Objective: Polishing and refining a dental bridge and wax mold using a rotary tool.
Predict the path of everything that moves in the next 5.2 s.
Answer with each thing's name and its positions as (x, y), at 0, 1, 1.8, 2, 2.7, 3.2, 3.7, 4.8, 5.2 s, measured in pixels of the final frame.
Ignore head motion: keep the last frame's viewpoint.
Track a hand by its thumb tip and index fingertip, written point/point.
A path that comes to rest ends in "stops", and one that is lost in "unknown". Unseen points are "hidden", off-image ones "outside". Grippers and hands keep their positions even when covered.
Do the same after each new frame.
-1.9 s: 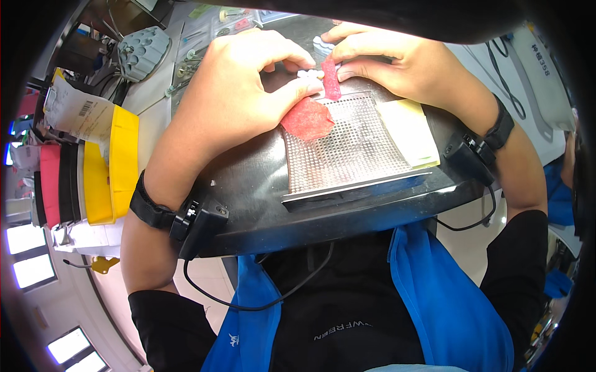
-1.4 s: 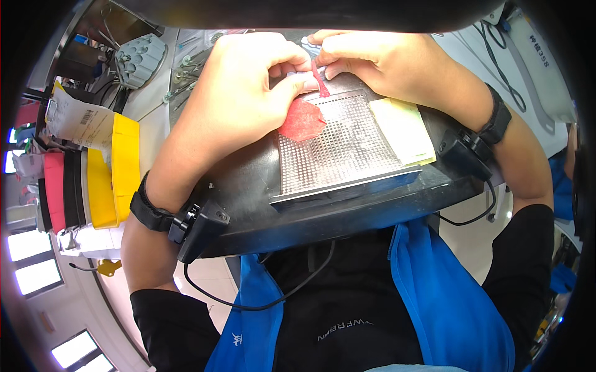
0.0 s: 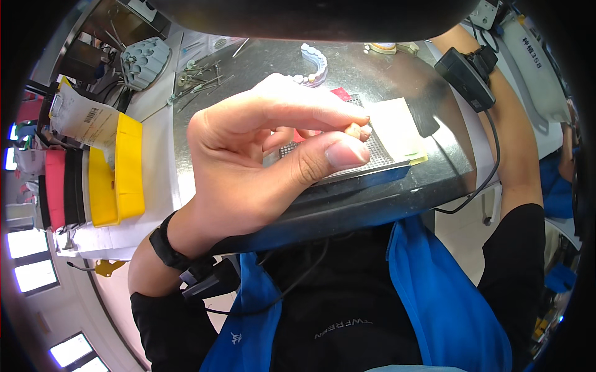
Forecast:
small tooth-colored crown: (354, 131) (342, 137) (347, 145) (353, 146) (353, 150) (355, 150) (349, 151) hidden hidden
rotary handpiece: hidden (473, 139) (436, 159) (441, 165) (442, 167) (447, 171) (442, 172) hidden hidden
blue-tipped grinding bur: hidden (387, 112) (356, 138) (361, 141) (364, 144) (367, 146) (368, 148) hidden hidden
left hand: (346, 152)/(351, 115) (344, 171)/(334, 133) (350, 183)/(334, 146) (350, 183)/(335, 144) (351, 186)/(337, 152) (351, 186)/(343, 151) (346, 188)/(338, 153) (263, 65)/(281, 47) (293, 80)/(290, 66)
right hand: outside/(339, 1) (489, 177)/(471, 86) (427, 208)/(433, 125) (424, 216)/(445, 129) (435, 234)/(463, 131) (428, 245)/(450, 142) (430, 250)/(464, 142) (429, 8)/(404, 3) outside

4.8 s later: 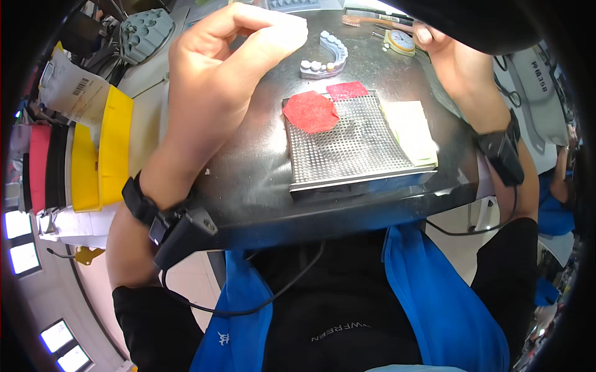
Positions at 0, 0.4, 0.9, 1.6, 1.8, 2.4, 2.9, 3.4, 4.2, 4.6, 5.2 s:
pale blue dental arch model: (333, 58) (333, 58) (333, 58) (329, 54) (338, 52) (362, 55) (375, 66) (377, 61) (369, 74) (368, 81) (375, 86)
small tooth-colored crown: hidden hidden hidden (322, 63) (327, 62) (347, 52) (356, 60) (355, 53) (360, 52) (368, 61) (377, 71)
left hand: (287, 39)/(307, 24) (308, 63)/(307, 48) (305, 67)/(305, 52) (319, 73)/(311, 58) (324, 71)/(316, 55) (327, 79)/(329, 64) (342, 80)/(343, 74) (341, 78)/(347, 70) (390, 117)/(328, 12) (335, 95)/(341, 66) (369, 108)/(349, 69)
right hand: (457, 16)/(431, 7) outside (366, 39)/(358, 36) outside outside/(272, 9) (360, 72)/(358, 41) (371, 73)/(373, 53) (370, 84)/(369, 57) (368, 55)/(371, 34) (360, 83)/(383, 68) (367, 92)/(401, 87)

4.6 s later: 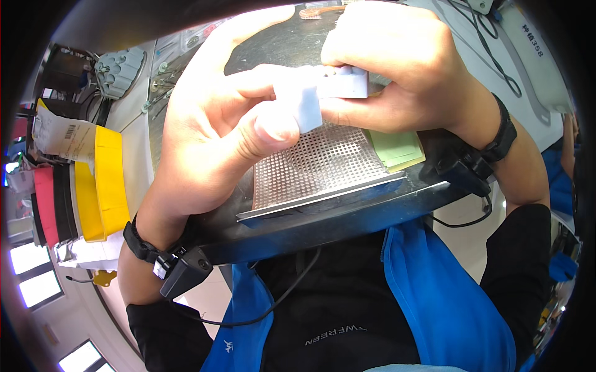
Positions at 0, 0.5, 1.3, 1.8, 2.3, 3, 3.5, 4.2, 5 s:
pale blue dental arch model: (312, 89) (316, 95) (321, 102) (319, 98) (323, 96) (323, 95) (322, 150) (323, 130) (315, 62)
small tooth-colored crown: (318, 62) (328, 73) (334, 75) (338, 76) (341, 76) (335, 68) (369, 68) (363, 32) hidden
left hand: (245, 131)/(298, 72) (292, 133)/(306, 74) (228, 208)/(330, 108) (275, 124)/(298, 92) (312, 142)/(286, 31) (286, 199)/(300, 22) (311, 282)/(246, 74) (340, 238)/(246, 37) (300, 88)/(288, 37)
right hand: (323, 85)/(344, 64) (325, 98)/(365, 84) (340, 94)/(310, 74) (325, 106)/(320, 63) (338, 94)/(339, 69) (330, 100)/(354, 68) (389, 116)/(389, 49) (375, 83)/(390, 3) (333, 44)/(325, 17)

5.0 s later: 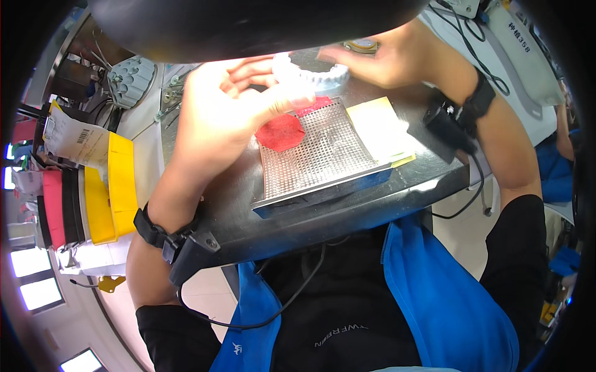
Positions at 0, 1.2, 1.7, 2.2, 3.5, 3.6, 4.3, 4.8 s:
pale blue dental arch model: (310, 78) (308, 50) (278, 69) (278, 69) (278, 69) (278, 69) (283, 74) (287, 81)
left hand: (297, 101)/(285, 56) (265, 80)/(264, 66) (188, 90)/(181, 83) (226, 57)/(220, 54) (236, 63)/(228, 51) (237, 64)/(230, 51) (285, 88)/(277, 70) (273, 94)/(281, 74)
right hand: (325, 62)/(317, 38) (313, 75)/(313, 50) (319, 36)/(317, 6) (341, 58)/(354, 35) (328, 75)/(332, 44) (327, 75)/(329, 45) (333, 56)/(323, 48) (311, 65)/(301, 54)

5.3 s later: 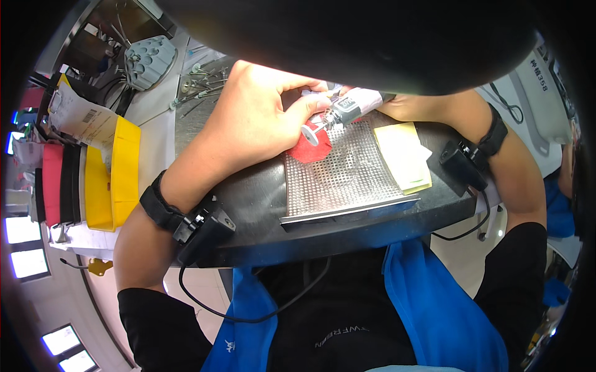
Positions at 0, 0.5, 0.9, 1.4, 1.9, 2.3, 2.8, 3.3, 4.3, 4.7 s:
pale blue dental arch model: (326, 92) (311, 95) (339, 84) stops
small tooth-colored crown: hidden hidden (348, 110) (373, 157) (373, 177) (375, 181) (375, 181) (376, 182) (376, 177) (379, 174)
rotary handpiece: (359, 103) (355, 107) (394, 109) (425, 122) (428, 132) (426, 136) (425, 137) (422, 140) (425, 136) (435, 129)
gray polishing disc bit: (310, 135) (316, 129) (373, 114) (396, 153) (391, 172) (385, 176) (384, 178) (382, 179) (381, 174) (396, 164)
left hand: (318, 103)/(318, 92) (317, 103)/(315, 84) (342, 131)/(341, 112) (373, 174)/(365, 138) (363, 191)/(362, 158) (361, 195)/(363, 162) (361, 195)/(362, 163) (364, 195)/(365, 163) (383, 190)/(371, 159) (382, 187)/(375, 156)
right hand: (367, 98)/(346, 77) (372, 95)/(353, 72) (404, 88)/(384, 68) (406, 135)/(402, 88) (410, 155)/(412, 92) (401, 166)/(414, 98) (403, 164)/(412, 97) (404, 170)/(413, 100) (406, 170)/(418, 97) (406, 161)/(422, 95)

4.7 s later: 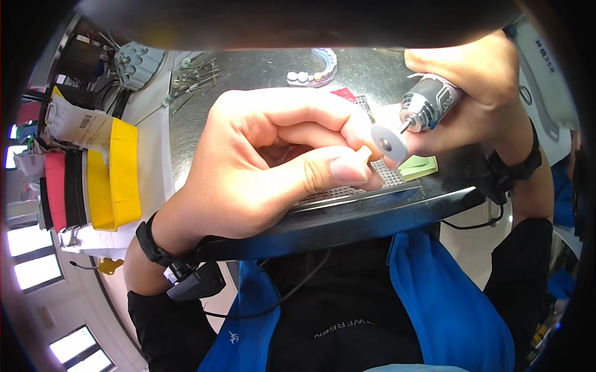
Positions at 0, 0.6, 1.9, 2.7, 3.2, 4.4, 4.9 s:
pale blue dental arch model: (321, 72) (321, 72) (321, 72) (321, 72) (321, 72) (360, 74) (372, 74)
small tooth-colored crown: (364, 153) (363, 161) (359, 162) hidden hidden (339, 72) (341, 69)
rotary handpiece: (430, 102) (424, 116) (418, 113) hidden hidden hidden hidden
gray polishing disc bit: (389, 143) (382, 163) (375, 157) hidden hidden hidden hidden
left hand: (367, 166)/(361, 134) (362, 176)/(354, 138) (348, 173)/(351, 144) (286, 70)/(286, 57) (307, 79)/(302, 63) (313, 96)/(311, 83) (333, 89)/(335, 84)
right hand: (403, 140)/(410, 64) (397, 146)/(403, 68) (397, 150)/(397, 74) (388, 16)/outside (363, 7)/outside (356, 90)/(346, 55) (353, 90)/(344, 52)

